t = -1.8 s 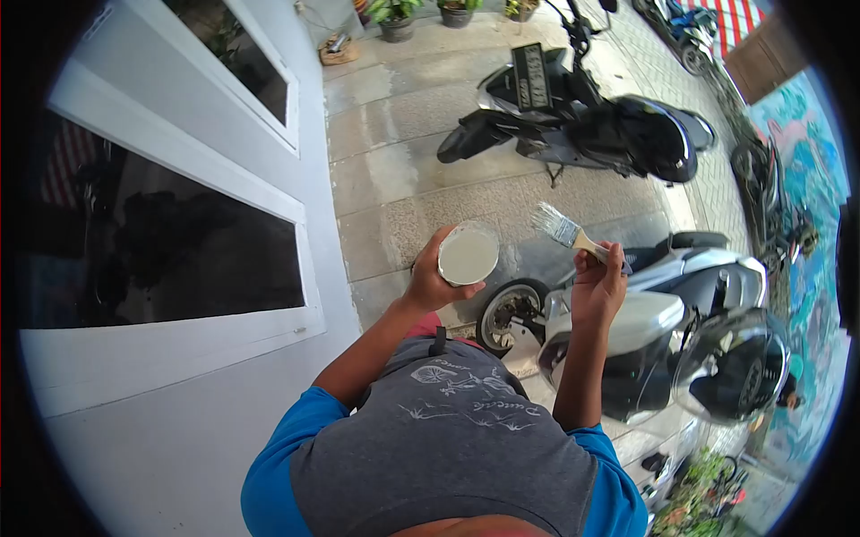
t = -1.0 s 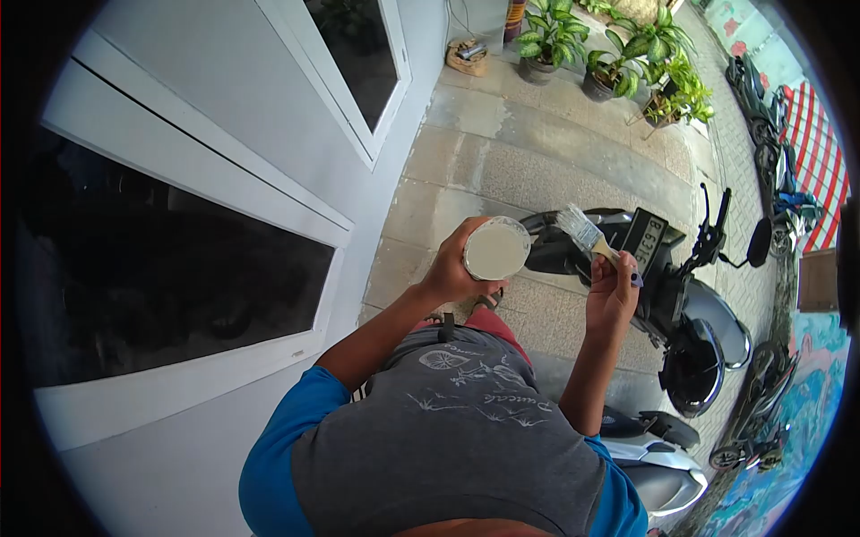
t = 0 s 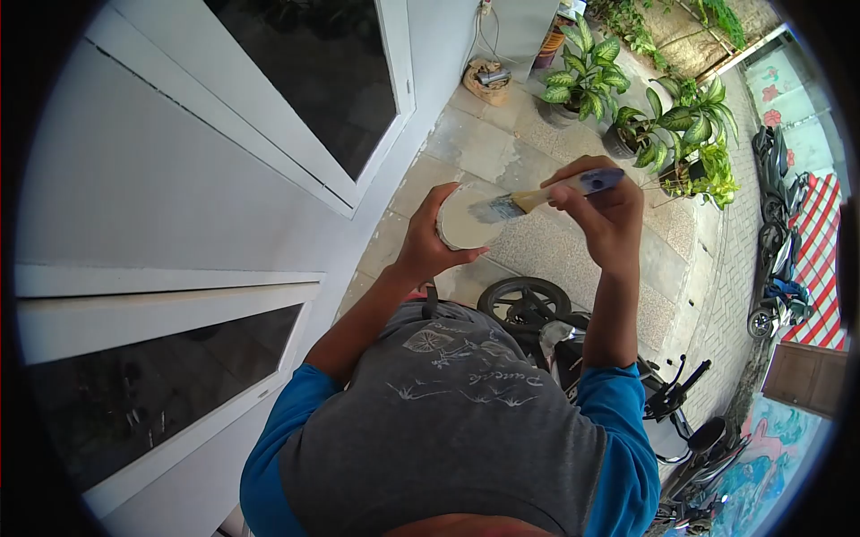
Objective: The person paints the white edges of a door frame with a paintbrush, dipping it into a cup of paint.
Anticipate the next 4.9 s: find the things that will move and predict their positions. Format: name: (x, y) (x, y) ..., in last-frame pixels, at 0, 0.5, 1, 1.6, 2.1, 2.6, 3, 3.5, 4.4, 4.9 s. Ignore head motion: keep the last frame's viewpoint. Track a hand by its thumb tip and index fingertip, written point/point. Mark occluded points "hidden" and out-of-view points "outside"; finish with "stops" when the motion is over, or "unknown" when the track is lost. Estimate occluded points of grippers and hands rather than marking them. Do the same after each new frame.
plastic cup of white paint: (469, 217) (461, 121) (482, 76) (485, 74) (487, 77) (469, 92) (407, 137) (332, 204) (298, 229) (298, 235)
paintbrush with purple-tipped wooden handle: (533, 199) (470, 99) (492, 55) (509, 46) (514, 42) (497, 54) (439, 98) (366, 192) (363, 192) (337, 161)
left hand: (482, 253)/(461, 188) (485, 147)/(457, 96) (511, 89)/(468, 58) (510, 86)/(466, 63) (511, 88)/(467, 68) (496, 101)/(451, 81) (431, 144)/(386, 127) (351, 217)/(318, 192) (319, 236)/(284, 217) (318, 243)/(284, 224)
right hand: (555, 189)/(561, 176) (472, 105)/(470, 91) (496, 62)/(488, 51) (509, 45)/(509, 39) (515, 40)/(516, 36) (497, 48)/(502, 45) (449, 80)/(452, 83) (381, 188)/(385, 184) (358, 191)/(359, 196) (342, 163)/(339, 167)

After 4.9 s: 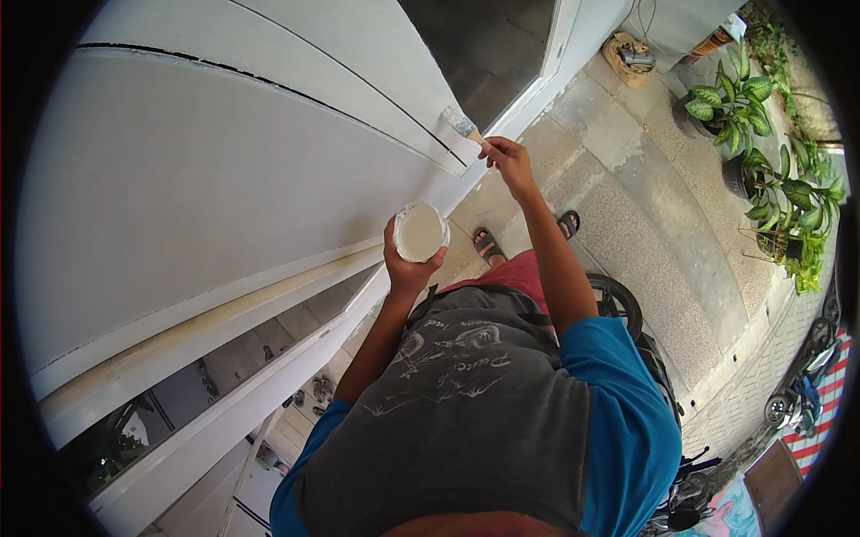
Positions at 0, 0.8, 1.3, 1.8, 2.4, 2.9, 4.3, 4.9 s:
plastic cup of white paint: (421, 234) (418, 239) (420, 244) (420, 248) (419, 239) (438, 232) (584, 218) (596, 219)
paintbrush with purple-tipped wooden handle: (478, 138) (472, 141) (481, 141) (496, 170) (478, 139) (523, 160) (610, 225) (639, 224)
left hand: (444, 250)/(404, 214) (442, 254)/(400, 220) (446, 259)/(404, 224) (445, 261)/(402, 229) (444, 253)/(402, 219) (458, 251)/(419, 209) (610, 250)/(576, 179) (617, 251)/(585, 185)
right hand: (484, 144)/(479, 145) (477, 144)/(472, 145) (487, 146)/(487, 150) (491, 170)/(493, 174) (480, 143)/(477, 142) (531, 178)/(530, 171) (615, 233)/(610, 208) (644, 222)/(643, 197)

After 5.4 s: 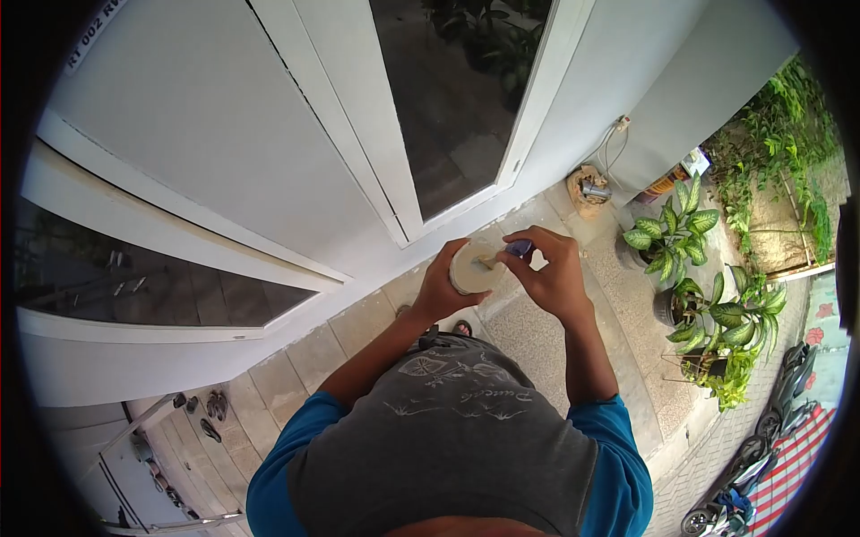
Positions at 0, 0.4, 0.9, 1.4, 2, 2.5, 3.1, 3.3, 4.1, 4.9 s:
plastic cup of white paint: (476, 267) (480, 270) (468, 275) (457, 280) (381, 259) (350, 257) (321, 264) (320, 263) hidden (315, 265)
paintbrush with purple-tipped wooden handle: (503, 256) (509, 267) (508, 273) (483, 275) (403, 268) (404, 263) (400, 240) (403, 245) (395, 229) (390, 221)
right hand: (504, 259)/(511, 242) (517, 264)/(524, 251) (516, 270)/(523, 258) (488, 273)/(498, 262) (421, 279)/(423, 264) (406, 274)/(403, 271) (399, 243)/(400, 241) (405, 250)/(407, 251) (398, 237)/(401, 237) (394, 230)/(397, 232)

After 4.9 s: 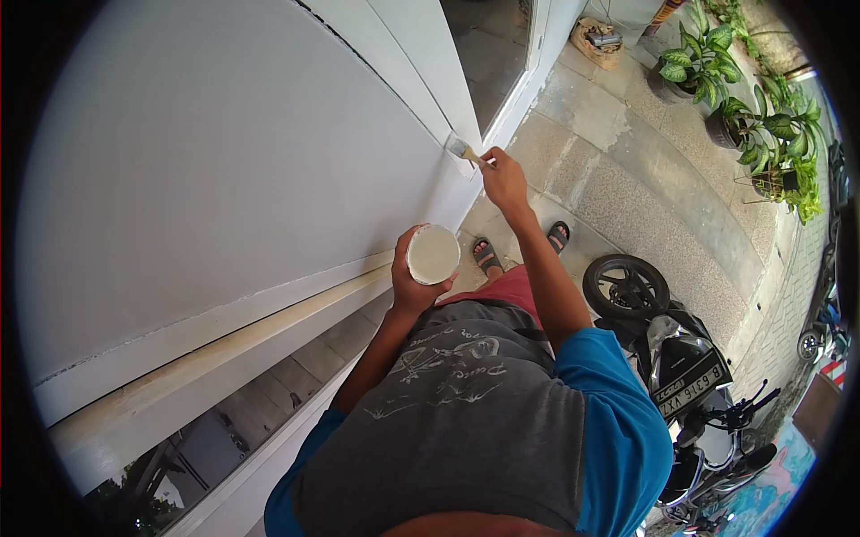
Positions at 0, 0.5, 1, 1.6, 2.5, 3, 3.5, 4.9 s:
plastic cup of white paint: (433, 255) (436, 255) (437, 250) (445, 242) (613, 191) (683, 155) (677, 71) outside
paintbrush with purple-tipped wooden handle: (473, 157) (480, 174) (475, 135) (470, 159) (664, 166) (722, 158) (741, 91) hidden
left hand: (456, 274)/(421, 229) (459, 275)/(426, 229) (460, 271)/(425, 225) (467, 264)/(432, 216) (623, 227)/(609, 159) (689, 190)/(679, 127) (689, 99)/(667, 49) (701, 3)/outside
right hand: (485, 164)/(487, 164) (482, 177)/(483, 176) (485, 148)/(481, 147) (482, 169)/(485, 167) (658, 185)/(661, 174) (726, 176)/(727, 167) (756, 106)/(750, 102) unknown

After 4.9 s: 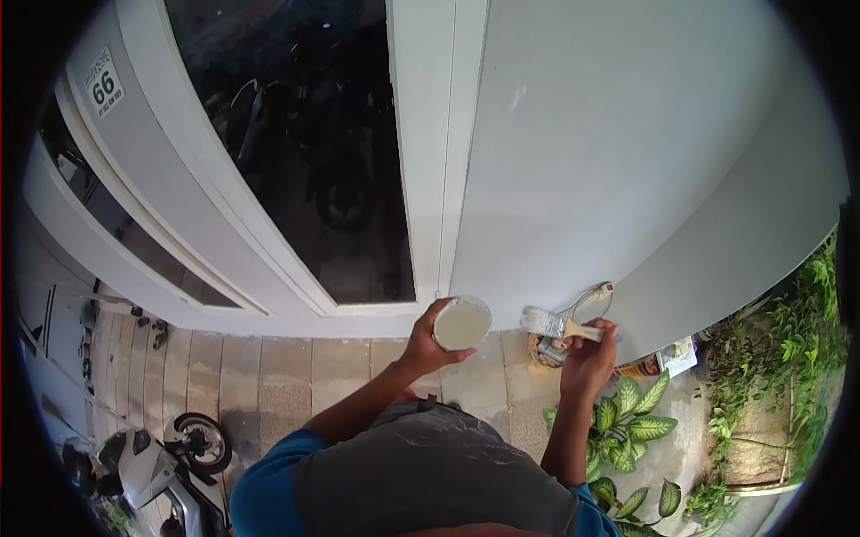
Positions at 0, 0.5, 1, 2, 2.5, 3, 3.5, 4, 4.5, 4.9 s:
plastic cup of white paint: (462, 324) (460, 355) (423, 400) (477, 431) (509, 439) (526, 442) (520, 443) (516, 435) stops
paintbrush with purple-tipped wooden handle: (575, 329) (560, 336) (512, 403) (530, 396) (595, 415) (568, 464) (547, 458) (554, 458) (553, 463) (550, 465)
left hand: (474, 353)/(459, 302) (472, 385)/(454, 329) (434, 431)/(418, 372) (500, 466)/(460, 409) (525, 464)/(492, 423) (537, 458)/(512, 423) (536, 459)/(508, 424) (527, 453)/(496, 421) stops
right hand: (618, 327)/(598, 322) (608, 326)/(585, 328) (557, 397)/(538, 396) (545, 387)/(533, 398) (638, 393)/(621, 397) (566, 473)/(567, 459) (545, 467)/(549, 453) (551, 462)/(559, 449) (549, 466)/(558, 455) (546, 467)/(554, 457)

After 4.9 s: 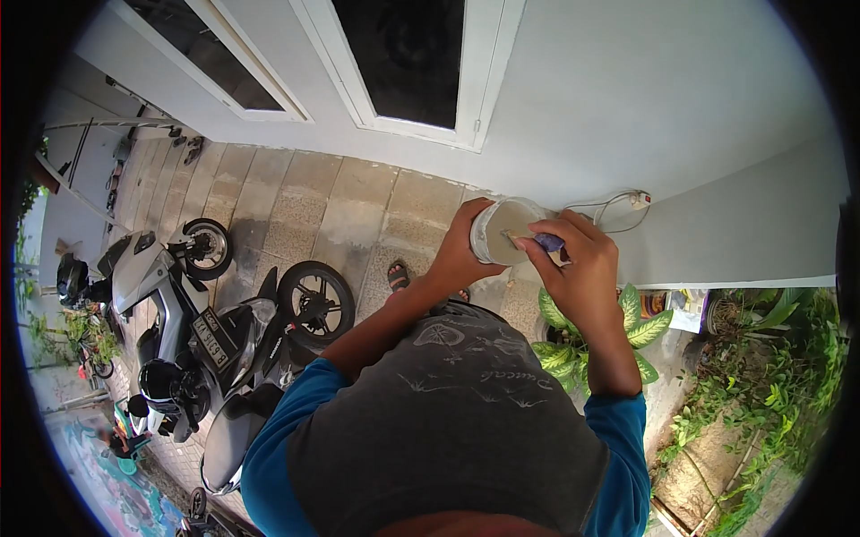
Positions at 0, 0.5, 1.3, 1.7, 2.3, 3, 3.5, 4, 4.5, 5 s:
plastic cup of white paint: (507, 232) (502, 229) (506, 231) (498, 228) (455, 209) (350, 163) (368, 148) (401, 135) (396, 114) (382, 113)
paintbrush with purple-tipped wooden handle: (531, 242) (528, 238) (532, 241) (520, 238) (460, 200) (386, 150) (386, 145) (420, 143) (433, 135) (450, 168)
left hand: (509, 266)/(490, 203) (506, 262)/(484, 200) (506, 263)/(490, 202) (498, 262)/(479, 201) (456, 241)/(434, 182) (356, 190)/(338, 145) (374, 172)/(363, 132) (402, 158)/(400, 118) (389, 134)/(405, 101) (376, 133)/(396, 106)
right hand: (525, 241)/(538, 231) (521, 235)/(533, 227) (526, 240)/(539, 233) (516, 237)/(529, 228) (457, 197)/(468, 189) (411, 140)/(412, 145) (397, 153)/(407, 152) (424, 152)/(420, 152) (430, 141)/(427, 138) (448, 169)/(451, 169)

